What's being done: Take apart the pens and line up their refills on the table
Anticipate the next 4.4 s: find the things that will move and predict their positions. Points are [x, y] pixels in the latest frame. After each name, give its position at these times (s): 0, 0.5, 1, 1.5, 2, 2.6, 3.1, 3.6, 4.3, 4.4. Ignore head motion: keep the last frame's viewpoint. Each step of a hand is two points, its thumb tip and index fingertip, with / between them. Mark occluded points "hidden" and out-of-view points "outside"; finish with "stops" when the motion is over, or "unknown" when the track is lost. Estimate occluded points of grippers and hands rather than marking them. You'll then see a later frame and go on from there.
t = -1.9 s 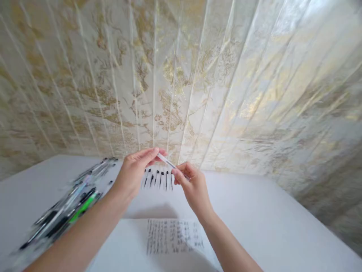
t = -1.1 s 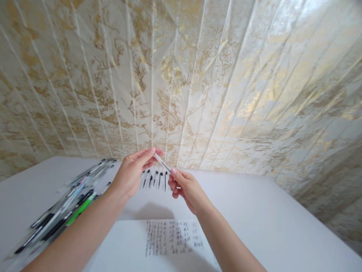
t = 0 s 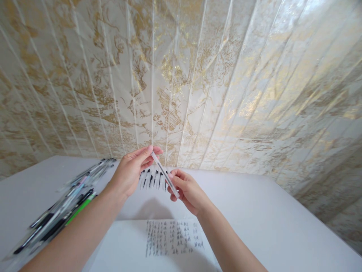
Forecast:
clear pen barrel: [165, 175] [166, 172] [165, 175] [166, 168] [174, 166] [170, 174] [180, 160] [177, 180] hidden hidden
black pen refill: hidden hidden hidden hidden hidden [163, 170] [121, 157] [148, 185] [170, 189] [178, 183]
left hand: [155, 147]/[160, 151] [154, 147]/[159, 150] [154, 147]/[159, 151] [154, 147]/[159, 151] [155, 155]/[159, 155] [152, 156]/[158, 161] [120, 139]/[119, 147] [160, 157]/[155, 170] [166, 164]/[166, 173] [162, 162]/[163, 169]
right hand: [169, 173]/[172, 181] [173, 168]/[165, 181] [168, 173]/[169, 184] [167, 176]/[173, 181] [177, 171]/[177, 172] [179, 181]/[178, 184] [185, 168]/[186, 176] [182, 177]/[183, 183] [169, 183]/[170, 191] [176, 177]/[177, 184]

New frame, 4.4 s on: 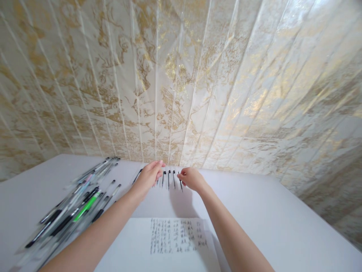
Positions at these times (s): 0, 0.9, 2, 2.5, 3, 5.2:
left hand: [166, 161]/[166, 169] [172, 175]/[172, 173] [153, 153]/[155, 150] stops
right hand: [179, 177]/[180, 183] [168, 180]/[164, 177] [181, 176]/[183, 174] [177, 173]/[179, 172] [179, 172]/[181, 171] [179, 168]/[173, 167]

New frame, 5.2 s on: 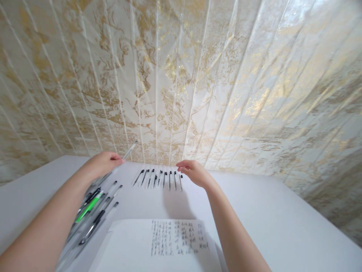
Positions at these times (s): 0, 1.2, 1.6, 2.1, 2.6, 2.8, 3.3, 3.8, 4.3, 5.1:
clear pen barrel: hidden [171, 168] [169, 165] [174, 164] [171, 165] [173, 162] [169, 166] [167, 167] [172, 164] [175, 161]
right hand: [180, 169]/[174, 167] [171, 174]/[169, 188] [177, 167]/[176, 188] [178, 171]/[181, 179] [182, 164]/[182, 184] [184, 164]/[186, 181] [176, 172]/[177, 180] [173, 172]/[171, 186] [179, 171]/[178, 174] [182, 169]/[181, 177]

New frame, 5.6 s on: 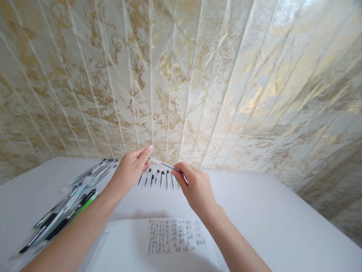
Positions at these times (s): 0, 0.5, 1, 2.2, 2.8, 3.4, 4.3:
clear pen barrel: [167, 165] [172, 164] [177, 163] [169, 177] [166, 168] [164, 159] [186, 178]
black pen refill: hidden hidden hidden [178, 196] [185, 181] stops
small black pen end cap: [151, 158] [146, 165] hidden hidden hidden hidden hidden
left hand: [154, 149]/[144, 164] [156, 156]/[156, 161] [164, 158]/[159, 165] [170, 173]/[169, 170] [174, 180]/[172, 181] [170, 159]/[172, 167] [173, 174]/[173, 170]
right hand: [175, 172]/[175, 174] [182, 167]/[180, 166] [187, 167]/[184, 165] [172, 185]/[177, 191] [186, 173]/[187, 178] [171, 171]/[165, 173] [191, 177]/[192, 182]

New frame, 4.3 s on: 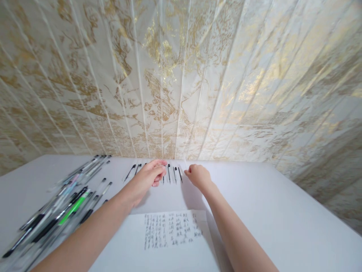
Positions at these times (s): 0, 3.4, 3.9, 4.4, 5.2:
clear pen barrel: hidden hidden [153, 147] [151, 164] [157, 157]
left hand: [167, 168]/[167, 164] [104, 173]/[96, 169] [153, 149]/[153, 149] [146, 139]/[156, 146] [141, 135]/[148, 141]
right hand: [188, 170]/[189, 175] [188, 169]/[184, 168] [165, 154]/[159, 157] [153, 162]/[151, 183] [164, 155]/[169, 174]

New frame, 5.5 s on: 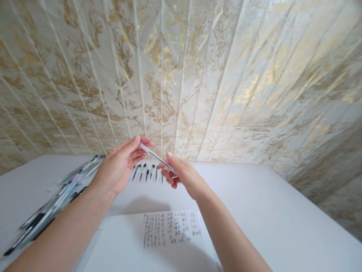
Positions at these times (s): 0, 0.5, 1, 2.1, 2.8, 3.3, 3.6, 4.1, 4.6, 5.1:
clear pen barrel: [157, 158] [155, 155] [156, 157] [167, 160] [159, 153] [186, 169] hidden hidden hidden hidden
black pen refill: hidden hidden hidden [157, 160] [92, 138] [135, 152] [146, 167] [157, 177] [175, 171] [183, 174]
left hand: [142, 137]/[148, 141] [139, 137]/[145, 141] [139, 135]/[144, 139] [144, 158]/[158, 160] [84, 127]/[89, 125] [140, 142]/[147, 151] [155, 153]/[159, 165] [164, 166]/[164, 171] [164, 164]/[163, 165] [155, 161]/[154, 163]
right hand: [166, 154]/[161, 170] [162, 157]/[166, 169] [164, 155]/[161, 170] [175, 160]/[172, 162] [169, 162]/[168, 169] [191, 169]/[194, 175] [189, 171]/[190, 175] [188, 172]/[187, 176] [177, 175]/[178, 181] [183, 173]/[185, 176]

